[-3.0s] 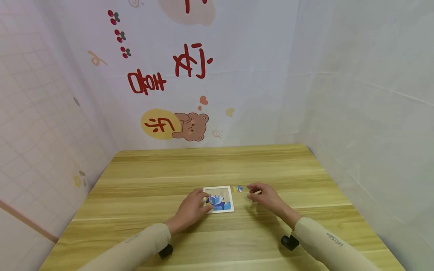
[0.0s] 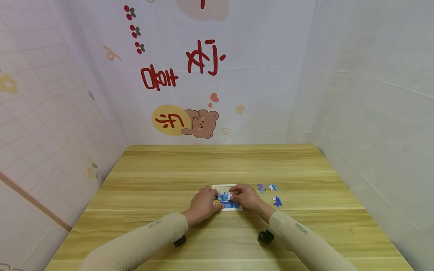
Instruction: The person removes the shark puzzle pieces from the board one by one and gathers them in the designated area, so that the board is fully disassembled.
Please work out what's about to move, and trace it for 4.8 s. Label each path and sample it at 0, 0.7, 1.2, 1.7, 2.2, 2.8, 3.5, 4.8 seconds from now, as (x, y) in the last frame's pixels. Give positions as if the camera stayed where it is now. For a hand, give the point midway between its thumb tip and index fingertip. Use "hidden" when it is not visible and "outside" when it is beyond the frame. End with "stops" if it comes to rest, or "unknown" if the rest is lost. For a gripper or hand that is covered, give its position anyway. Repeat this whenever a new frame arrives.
light blue and white puzzle piece: (227, 196) (231, 194) (248, 191) (262, 191) (264, 197) (264, 199) (264, 199) hidden
right hand: (230, 197) (235, 194) (253, 192) (267, 192) (269, 198) (268, 200) (269, 200) (246, 194)

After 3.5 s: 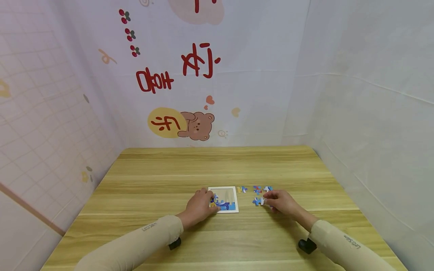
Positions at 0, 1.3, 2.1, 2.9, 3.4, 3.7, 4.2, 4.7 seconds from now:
yellow, purple and white puzzle piece: (215, 199) (215, 199) (214, 199) (213, 199) (213, 198) (214, 197) (228, 192) (244, 192)
right hand: (265, 201) (241, 196) (217, 200) (216, 200) (214, 199) (215, 198) (229, 192) (247, 193)

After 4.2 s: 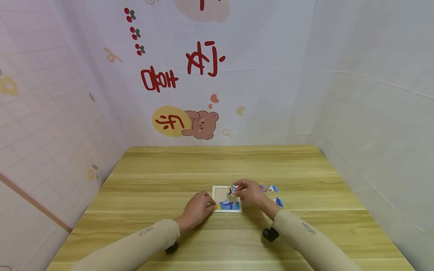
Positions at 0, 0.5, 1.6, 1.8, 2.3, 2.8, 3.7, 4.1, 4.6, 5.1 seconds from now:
yellow, purple and white puzzle piece: (233, 191) (249, 191) (248, 198) stops
left hand: (215, 209) (215, 210) (215, 209) (215, 210) (215, 209) (215, 209) (225, 207) stops
right hand: (234, 191) (252, 192) (249, 202) (250, 201) (250, 201) (245, 201) (236, 208) stops

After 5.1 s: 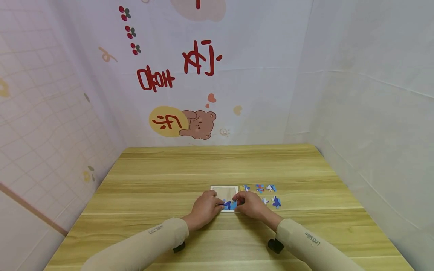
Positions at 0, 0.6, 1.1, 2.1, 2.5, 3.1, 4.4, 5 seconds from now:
sky blue corner puzzle piece: (233, 205) (236, 204) (254, 212) (281, 217) stops
left hand: (223, 208) (224, 208) (224, 209) (223, 209) (223, 209) (223, 209) (214, 209) (214, 209)
right hand: (234, 209) (238, 206) (256, 214) (283, 219) (283, 220) (277, 213) (226, 208) (226, 210)

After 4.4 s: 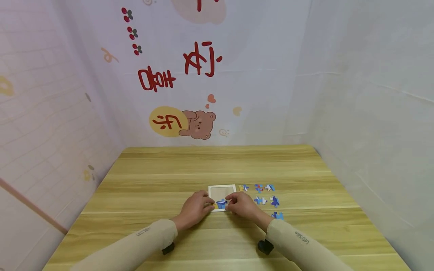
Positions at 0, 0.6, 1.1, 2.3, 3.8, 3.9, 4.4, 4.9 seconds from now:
blue puzzle piece with white curved stripe: (222, 204) (222, 204) (222, 203) (229, 202) (263, 202) (263, 204) (267, 208) (265, 211)
right hand: (225, 207) (225, 209) (225, 207) (229, 204) (266, 206) (267, 207) (267, 211) (265, 214)

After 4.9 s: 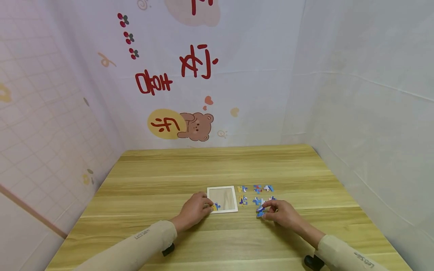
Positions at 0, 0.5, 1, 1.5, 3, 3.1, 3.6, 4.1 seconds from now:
yellow and blue corner puzzle piece: (216, 207) (216, 207) (216, 207) (216, 207) (220, 202) (222, 201) (236, 201) (244, 210)
right hand: (263, 215) (263, 214) (249, 205) (220, 206) (221, 205) (223, 205) (237, 204) (246, 213)

